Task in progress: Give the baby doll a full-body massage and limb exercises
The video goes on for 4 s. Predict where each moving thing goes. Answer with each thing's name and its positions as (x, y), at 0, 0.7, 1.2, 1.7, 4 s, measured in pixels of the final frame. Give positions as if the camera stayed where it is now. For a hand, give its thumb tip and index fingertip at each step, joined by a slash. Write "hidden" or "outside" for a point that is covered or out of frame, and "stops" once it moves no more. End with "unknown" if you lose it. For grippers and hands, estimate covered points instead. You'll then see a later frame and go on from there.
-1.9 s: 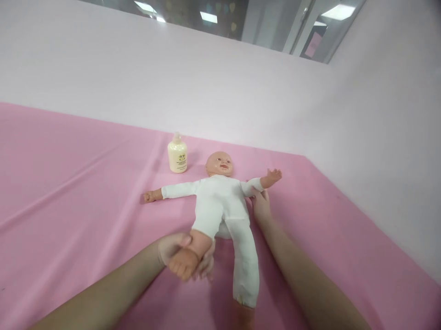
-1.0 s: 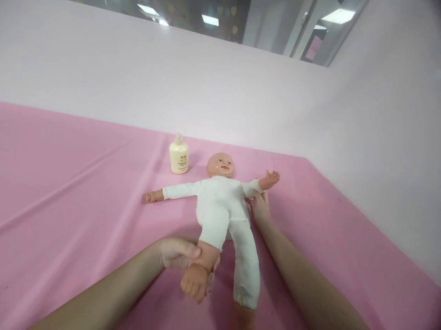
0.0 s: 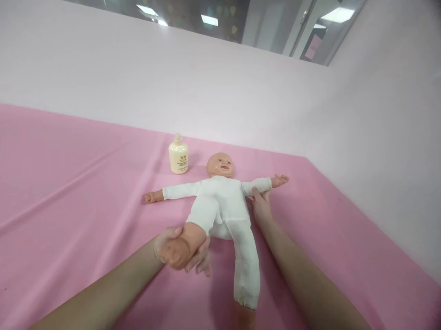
left hand: (183, 230)/(196, 254) (202, 217)/(215, 239) (178, 315)/(204, 311) (214, 245)/(221, 265) (209, 225)/(208, 247)
right hand: (256, 189)/(260, 181) (243, 193)/(242, 183) (255, 188)/(256, 184) (257, 188)/(254, 184) (249, 191)/(251, 183)

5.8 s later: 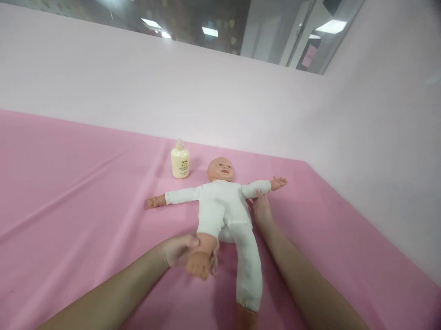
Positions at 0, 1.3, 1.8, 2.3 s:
left hand: (195, 242)/(211, 256) (196, 301)/(213, 310) (198, 300)/(211, 306) (199, 217)/(205, 247)
right hand: (258, 191)/(255, 186) (259, 192)/(255, 187) (261, 192)/(256, 189) (245, 198)/(246, 189)

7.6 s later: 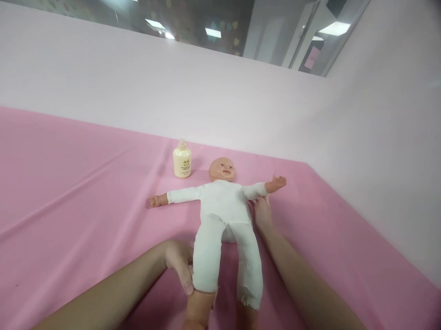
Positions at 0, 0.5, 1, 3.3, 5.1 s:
left hand: (187, 300)/(206, 308) (193, 309)/(210, 317) (195, 220)/(207, 243) (188, 229)/(200, 256) (194, 271)/(208, 269)

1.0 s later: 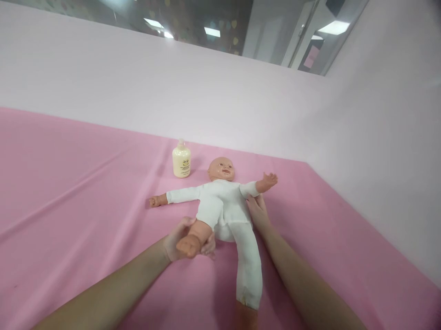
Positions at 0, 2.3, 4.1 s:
left hand: (194, 220)/(207, 243) (187, 229)/(200, 255) (193, 271)/(207, 269)
right hand: (250, 195)/(250, 186) (255, 194)/(255, 186) (269, 192)/(260, 188)

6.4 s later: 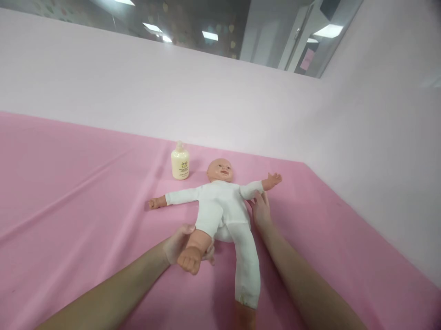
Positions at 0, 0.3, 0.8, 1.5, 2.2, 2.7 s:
right hand: (256, 192)/(257, 185) (241, 200)/(241, 189) (236, 206)/(231, 195) (236, 206)/(231, 195) (238, 202)/(236, 190) (271, 189)/(275, 183)

